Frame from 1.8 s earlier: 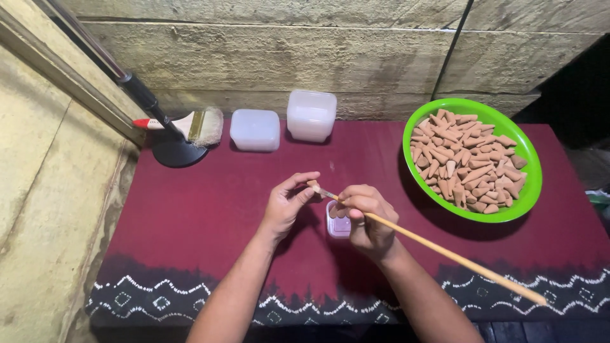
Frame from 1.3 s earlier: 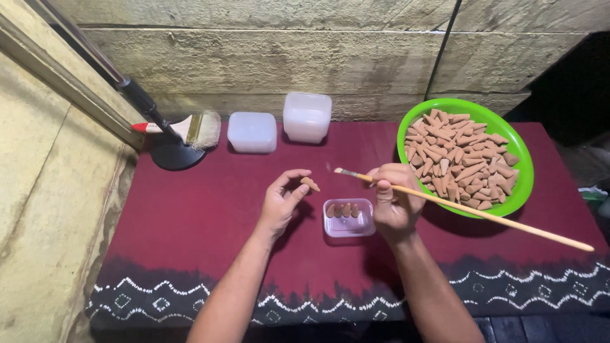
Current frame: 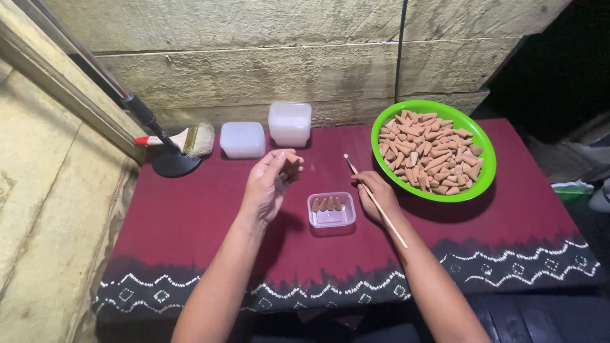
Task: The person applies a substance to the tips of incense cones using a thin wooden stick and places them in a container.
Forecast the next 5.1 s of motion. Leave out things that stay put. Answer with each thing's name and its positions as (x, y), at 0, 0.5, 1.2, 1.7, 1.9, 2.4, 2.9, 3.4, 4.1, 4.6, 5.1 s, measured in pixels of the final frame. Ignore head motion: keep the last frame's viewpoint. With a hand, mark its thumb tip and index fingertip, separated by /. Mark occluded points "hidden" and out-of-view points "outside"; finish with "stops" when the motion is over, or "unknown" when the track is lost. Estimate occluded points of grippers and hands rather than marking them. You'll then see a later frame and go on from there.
brown incense cone: (292, 163) (314, 177) hidden hidden hidden hidden hidden hidden hidden (316, 213) (316, 213)
left hand: (283, 155)/(292, 151) (308, 178)/(311, 168) (318, 213)/(318, 208) (319, 204)/(317, 203) (318, 205)/(316, 205) (317, 210)/(318, 205) (322, 209)/(317, 204) (327, 203)/(318, 203) (321, 203)/(315, 199) (311, 186)/(304, 190) (277, 183)/(279, 186)

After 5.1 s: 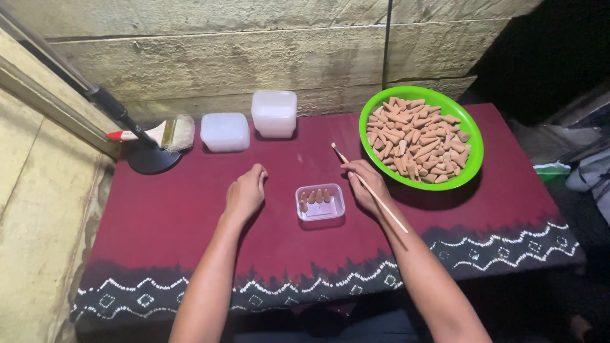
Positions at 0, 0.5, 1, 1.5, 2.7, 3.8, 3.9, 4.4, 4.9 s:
thin long wooden brush: (370, 188) (474, 194) (484, 167) (474, 168) (476, 169) (485, 155) (515, 155) (389, 186) (381, 204)
brown incense cone: hidden hidden hidden hidden hidden (295, 155) (292, 159) (298, 169) (295, 167)
left hand: (263, 175)/(265, 178) (268, 168)/(265, 176) (356, 139)/(356, 135) (428, 160)/(424, 139) (444, 149)/(436, 141) (293, 150)/(295, 145) (288, 155)/(291, 148) (294, 166)/(301, 158) (290, 164)/(298, 156)
right hand: (350, 174)/(339, 167) (428, 167)/(418, 161) (476, 142)/(470, 132) (467, 148)/(460, 135) (470, 149)/(459, 134) (468, 134)/(465, 120) (466, 129)/(460, 124) (327, 172)/(326, 166) (324, 181)/(320, 175)

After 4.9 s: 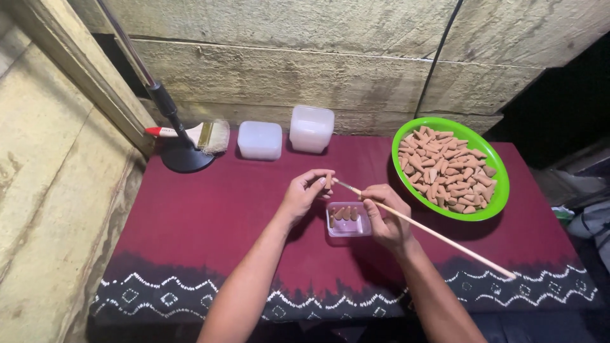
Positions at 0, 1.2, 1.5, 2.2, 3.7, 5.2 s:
thin long wooden brush: (423, 228) (411, 237) (407, 234) (404, 237) (403, 239) (400, 233)
brown incense cone: (328, 182) (326, 180) (324, 179) (323, 182) (326, 183) (345, 218)
left hand: (325, 179)/(332, 172) (324, 178)/(328, 171) (320, 176)/(324, 168) (327, 181)/(328, 173) (323, 179)/(328, 172) (349, 211)/(348, 208)
right hand: (366, 199)/(362, 193) (358, 206)/(354, 201) (352, 209)/(349, 204) (356, 204)/(352, 198) (358, 204)/(353, 195) (387, 206)/(379, 201)

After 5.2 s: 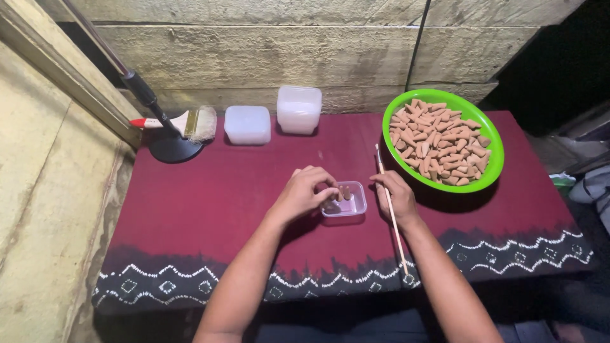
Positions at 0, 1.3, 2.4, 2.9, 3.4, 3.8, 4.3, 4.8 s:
thin long wooden brush: (392, 210) (391, 209) (398, 214) (515, 177) (491, 167) (507, 168) (516, 168) (525, 176)
left hand: (337, 192)/(337, 188) (333, 201)/(330, 197) (318, 174)/(323, 170) (360, 149)/(363, 147) (427, 142)/(426, 138) (440, 135)/(439, 129) (438, 131)/(446, 115) (377, 146)/(381, 132)
right hand: (378, 184)/(370, 179) (377, 183)/(370, 181) (381, 183)/(376, 173) (499, 141)/(494, 129) (484, 139)/(480, 127) (492, 135)/(486, 124) (492, 132)/(487, 122) (463, 147)/(461, 142)

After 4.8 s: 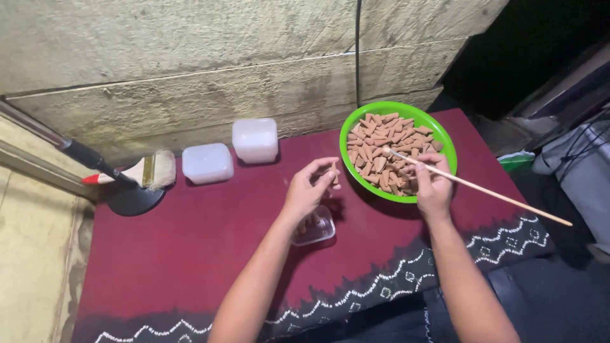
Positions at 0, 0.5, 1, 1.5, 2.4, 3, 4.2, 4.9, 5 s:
thin long wooden brush: (476, 187) (395, 243) (395, 249) (387, 253) (387, 255) (382, 255) (399, 213) (400, 196) (401, 197)
brown incense cone: (335, 175) (310, 190) (303, 190) (305, 192) (303, 192) (300, 193) (296, 190) (303, 203) (309, 217)
left hand: (336, 175)/(338, 160) (307, 192)/(310, 181) (302, 192)/(306, 179) (301, 192)/(306, 185) (297, 191)/(306, 183) (294, 190)/(303, 185) (291, 189)/(297, 180) (301, 202)/(301, 197) (305, 208)/(305, 205)
right hand: (417, 164)/(415, 159) (341, 217)/(333, 213) (335, 223)/(327, 219) (334, 223)/(327, 214) (330, 224)/(325, 216) (330, 223)/(323, 215) (376, 180)/(368, 175) (388, 171)/(383, 165) (387, 171)/(383, 166)

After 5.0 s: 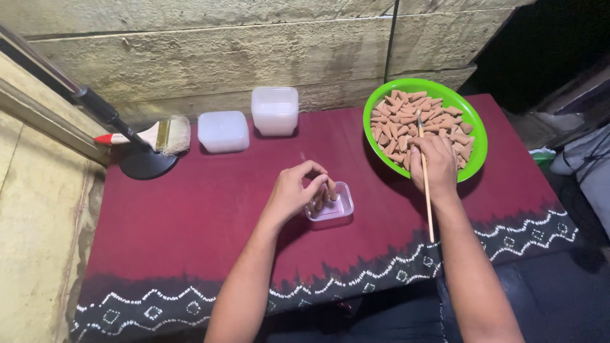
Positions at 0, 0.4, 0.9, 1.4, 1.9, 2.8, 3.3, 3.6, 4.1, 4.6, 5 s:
thin long wooden brush: (426, 178) (426, 176) (403, 166) (443, 174) (336, 153) (311, 155) stops
brown incense cone: (332, 190) (331, 193) (330, 196) (329, 200) (329, 203) hidden hidden hidden hidden hidden hidden
left hand: (327, 180)/(328, 176) (329, 200)/(326, 196) (328, 204)/(324, 201) (327, 189)/(319, 188) (284, 170)/(291, 161) (344, 160)/(351, 154) (392, 131)/(401, 126) (404, 122)/(409, 117) (395, 111)/(402, 108) (406, 113)/(409, 111) (404, 113)/(407, 109)
right hand: (414, 149)/(410, 143) (420, 148)/(411, 135) (420, 149)/(417, 138) (429, 143)/(423, 138) (334, 157)/(329, 153) (435, 178)/(428, 175) (480, 140)/(475, 130) (452, 139)/(452, 128) (442, 114)/(433, 103) (465, 135)/(465, 122) (459, 132)/(462, 124)

